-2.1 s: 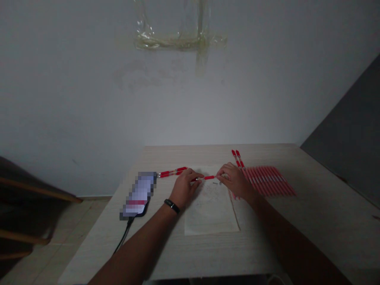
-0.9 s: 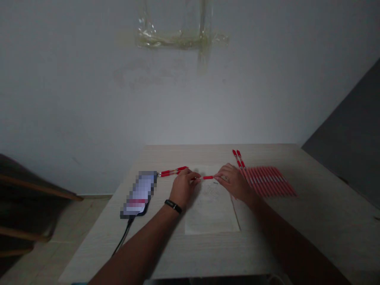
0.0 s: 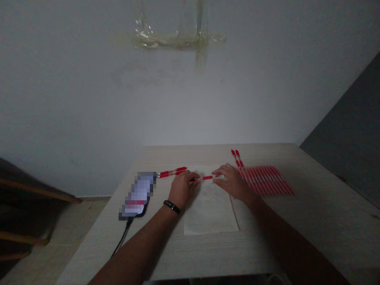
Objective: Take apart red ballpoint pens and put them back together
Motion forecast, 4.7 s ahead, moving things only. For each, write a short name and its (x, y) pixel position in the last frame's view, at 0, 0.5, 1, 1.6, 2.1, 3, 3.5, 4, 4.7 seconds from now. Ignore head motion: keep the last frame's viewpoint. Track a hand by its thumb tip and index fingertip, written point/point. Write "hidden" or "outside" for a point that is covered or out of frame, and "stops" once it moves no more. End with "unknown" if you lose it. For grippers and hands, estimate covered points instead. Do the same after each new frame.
right hand: (214, 180)/(213, 177) (216, 181)/(216, 179) (216, 180)/(217, 181) (218, 176)/(217, 177) (215, 180)/(213, 180) (218, 179)/(218, 181) (221, 181)/(222, 182) (220, 176)/(221, 177) (217, 177)/(219, 178)

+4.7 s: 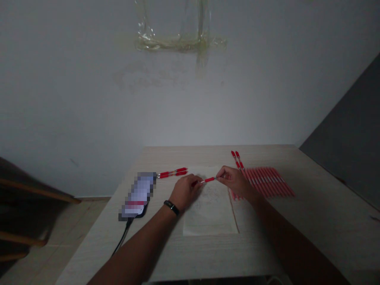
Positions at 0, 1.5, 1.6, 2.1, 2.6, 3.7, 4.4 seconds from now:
left hand: (202, 184)/(203, 184) (203, 184)/(203, 184) (203, 184)/(203, 184) (203, 185)/(204, 185) (203, 184)/(205, 183) (201, 174)/(197, 174) (202, 174)/(197, 175)
right hand: (217, 178)/(219, 179) (217, 180)/(217, 179) (218, 181)/(218, 180) (215, 181)/(216, 184) (215, 178)/(218, 187) (216, 181)/(212, 178) (216, 180)/(212, 180)

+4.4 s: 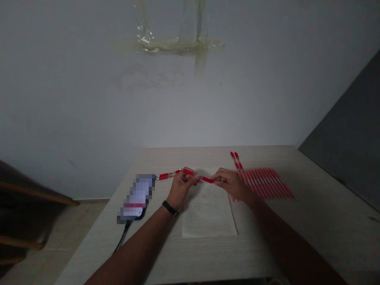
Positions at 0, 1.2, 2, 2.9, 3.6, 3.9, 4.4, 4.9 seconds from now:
red ballpoint pen: (199, 177) (201, 176) (222, 178) (221, 179) (222, 181) (222, 171) (210, 177) (199, 172)
left hand: (200, 176)/(196, 177) (200, 177)/(198, 176) (208, 201)/(209, 187) (206, 203)/(209, 188) (206, 203)/(209, 188) (208, 198)/(209, 188) (205, 181)/(207, 185) (194, 172)/(198, 170)
right hand: (215, 182)/(211, 182) (215, 181)/(213, 180) (219, 176)/(220, 182) (217, 179)/(219, 184) (219, 178)/(221, 184) (222, 171)/(223, 171) (212, 181)/(214, 178) (214, 179)/(212, 176)

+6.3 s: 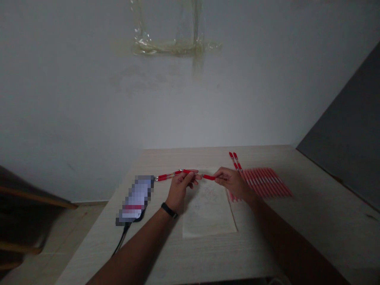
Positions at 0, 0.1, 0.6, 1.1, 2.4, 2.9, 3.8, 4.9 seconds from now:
red ballpoint pen: (199, 174) (198, 174) (205, 175) (208, 186) (204, 172) (238, 161) stops
left hand: (194, 173)/(198, 172) (194, 172)/(197, 172) (198, 177)/(198, 178) (211, 194)/(210, 191) (203, 182)/(201, 177) (203, 184)/(203, 179) (205, 186)/(205, 183) (207, 186)/(206, 185)
right hand: (216, 180)/(214, 179) (215, 180)/(213, 178) (220, 171)/(219, 172) (214, 179)/(211, 174) (214, 179)/(215, 180) (242, 164)/(245, 168) (245, 167)/(249, 172) (246, 167)/(250, 172)

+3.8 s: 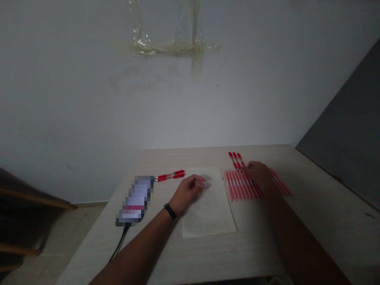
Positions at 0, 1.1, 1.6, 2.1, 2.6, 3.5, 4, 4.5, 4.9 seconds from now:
right hand: (245, 167)/(248, 171) (246, 166)/(250, 172) (247, 168)/(245, 167) (246, 168)/(244, 166) (247, 168)/(245, 167) (249, 169)/(249, 171) (250, 171)/(249, 172) (250, 171)/(248, 172) (231, 170)/(232, 172)

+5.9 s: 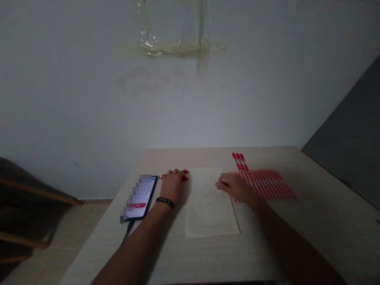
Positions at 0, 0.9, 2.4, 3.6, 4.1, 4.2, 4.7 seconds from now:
red ballpoint pen: (175, 178) (187, 191) (202, 187) stops
left hand: (181, 180)/(186, 178) (193, 177)/(193, 171) (203, 188)/(206, 189) stops
right hand: (217, 184)/(221, 190) (216, 186)/(221, 192) (217, 183)/(219, 191) (214, 184)/(213, 184) (215, 182)/(216, 186) (215, 183)/(215, 184) (216, 183)/(215, 183)

